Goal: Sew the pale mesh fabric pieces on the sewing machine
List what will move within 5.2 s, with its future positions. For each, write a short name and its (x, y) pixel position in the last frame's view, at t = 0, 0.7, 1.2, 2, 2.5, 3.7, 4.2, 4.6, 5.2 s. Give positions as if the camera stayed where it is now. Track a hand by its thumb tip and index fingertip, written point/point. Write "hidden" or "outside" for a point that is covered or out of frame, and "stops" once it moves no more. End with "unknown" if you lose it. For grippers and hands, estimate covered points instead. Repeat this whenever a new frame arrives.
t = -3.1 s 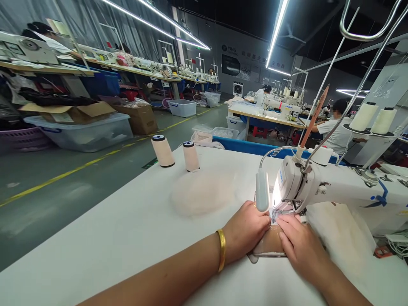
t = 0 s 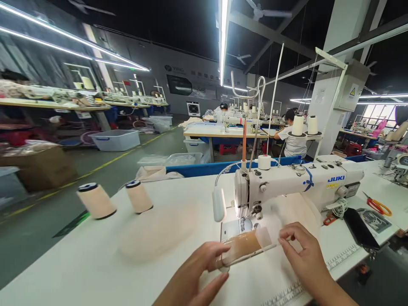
pale sheer mesh fabric piece: (258, 252) (246, 279) (243, 272) (243, 260) (241, 262) (244, 262) (246, 255) (247, 253) (243, 243)
left hand: (228, 271)/(232, 252) (242, 280)/(251, 252) (245, 258)/(234, 261) (241, 246)/(237, 254) (244, 248)/(242, 245) (235, 247)/(237, 259) (235, 246)/(240, 250) (236, 248)/(240, 248) (232, 250)/(236, 248)
right hand: (282, 237)/(279, 241) (249, 275)/(251, 260) (248, 254)/(256, 259) (243, 245)/(249, 251) (243, 246)/(247, 252) (249, 241)/(244, 250) (252, 234)/(245, 238) (253, 234)/(246, 236) (250, 239)/(246, 248)

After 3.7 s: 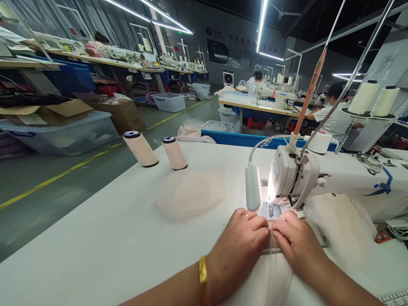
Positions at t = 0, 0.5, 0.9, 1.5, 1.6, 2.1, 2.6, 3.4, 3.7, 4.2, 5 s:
pale sheer mesh fabric piece: (272, 251) (274, 243) (275, 241) (273, 231) (275, 225) (275, 218) (276, 217) (271, 243) (271, 242) (273, 228) (271, 235)
left hand: (264, 232)/(265, 245) (264, 230)/(268, 236) (264, 232)/(268, 233) (260, 233)/(265, 234) (261, 233)/(267, 232) (265, 223)/(263, 233) (269, 230)/(260, 236) (269, 245)/(267, 257) (264, 244)/(266, 259) (267, 230)/(265, 240) (255, 242)/(264, 256)
right hand: (278, 229)/(271, 235) (282, 222)/(273, 222) (282, 221)/(273, 220) (283, 231)/(277, 239) (286, 224)/(279, 230) (287, 218)/(279, 223) (288, 215)/(282, 226) (280, 246)/(285, 258) (280, 243)/(287, 256) (280, 234)/(276, 234) (288, 243)/(275, 251)

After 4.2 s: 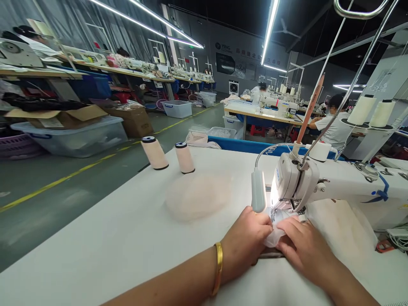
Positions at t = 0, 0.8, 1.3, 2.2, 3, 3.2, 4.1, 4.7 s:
left hand: (269, 234)/(267, 244) (257, 246)/(266, 259) (262, 240)/(265, 249) (260, 227)/(263, 239) (276, 247)/(260, 240) (270, 241)/(260, 247) (267, 235)/(265, 247) (268, 249)/(266, 258)
right hand: (282, 238)/(278, 239) (290, 248)/(277, 256) (290, 240)/(279, 247) (292, 236)/(274, 232) (283, 238)/(269, 232) (280, 242)/(275, 251) (287, 237)/(277, 242) (291, 249)/(284, 256)

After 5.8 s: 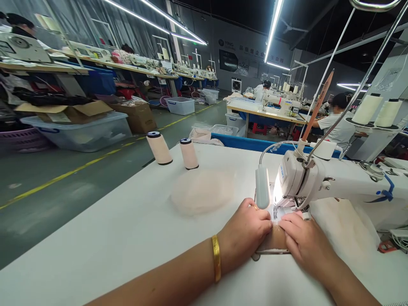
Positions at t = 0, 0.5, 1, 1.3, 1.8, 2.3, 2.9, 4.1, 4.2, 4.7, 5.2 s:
pale sheer mesh fabric piece: (275, 224) (274, 218) (259, 227) (254, 250) (264, 248) (269, 249) (274, 253) stops
left hand: (265, 226)/(266, 235) (268, 221)/(269, 217) (261, 208)/(260, 218) (247, 232)/(240, 241) (255, 237)/(258, 231) (274, 237)/(259, 244) (280, 240)/(276, 251) (279, 239)/(276, 239) (279, 238)/(275, 240) (284, 238)/(281, 237) (278, 237)/(276, 243)
right hand: (292, 232)/(277, 228) (292, 229)/(276, 220) (272, 239)/(259, 227) (273, 259)/(252, 253) (277, 252)/(280, 259) (277, 238)/(275, 232) (278, 238)/(281, 242) (281, 235)/(282, 241) (281, 236)/(282, 241) (281, 234)/(282, 240) (280, 235)/(277, 234)

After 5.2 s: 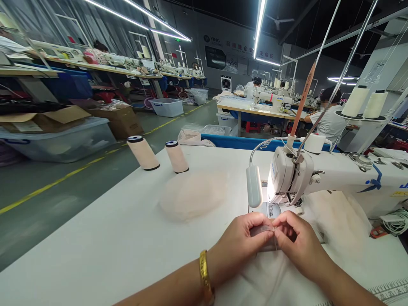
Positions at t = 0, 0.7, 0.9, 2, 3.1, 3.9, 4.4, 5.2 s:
left hand: (273, 234)/(272, 240) (277, 238)/(281, 232) (276, 234)/(273, 236) (275, 228)/(272, 241) (276, 234)/(272, 229) (274, 230)/(269, 236) (275, 229)/(266, 236) (278, 234)/(268, 241)
right hand: (276, 232)/(272, 231) (276, 229)/(276, 236) (275, 228)/(276, 235) (274, 230)/(274, 228) (277, 227)/(277, 232) (276, 228)/(279, 234) (273, 230)/(272, 230) (275, 226)/(279, 237)

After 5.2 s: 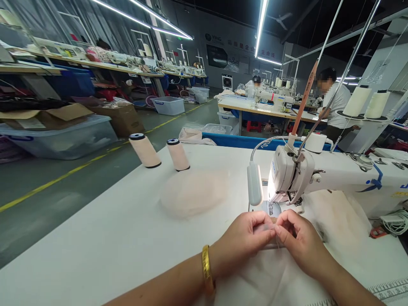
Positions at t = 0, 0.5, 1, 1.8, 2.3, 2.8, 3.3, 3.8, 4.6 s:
pale sheer mesh fabric piece: (270, 249) (268, 244) (271, 239) (271, 232) (270, 229) (271, 222) (271, 230) (270, 229) (271, 223)
left hand: (278, 232)/(267, 239) (261, 228)/(263, 231) (258, 231)/(269, 240) (263, 224)/(266, 233) (254, 236)/(257, 246) (263, 220)/(269, 229) (257, 238)/(262, 250) (256, 236)/(261, 244) (257, 225)/(259, 236)
right hand: (275, 225)/(278, 236) (275, 225)/(278, 234) (279, 224)/(275, 232) (284, 219)/(272, 219) (281, 230)/(277, 240) (280, 222)/(277, 229) (286, 234)/(282, 247) (285, 231)/(277, 241) (287, 226)/(274, 229)

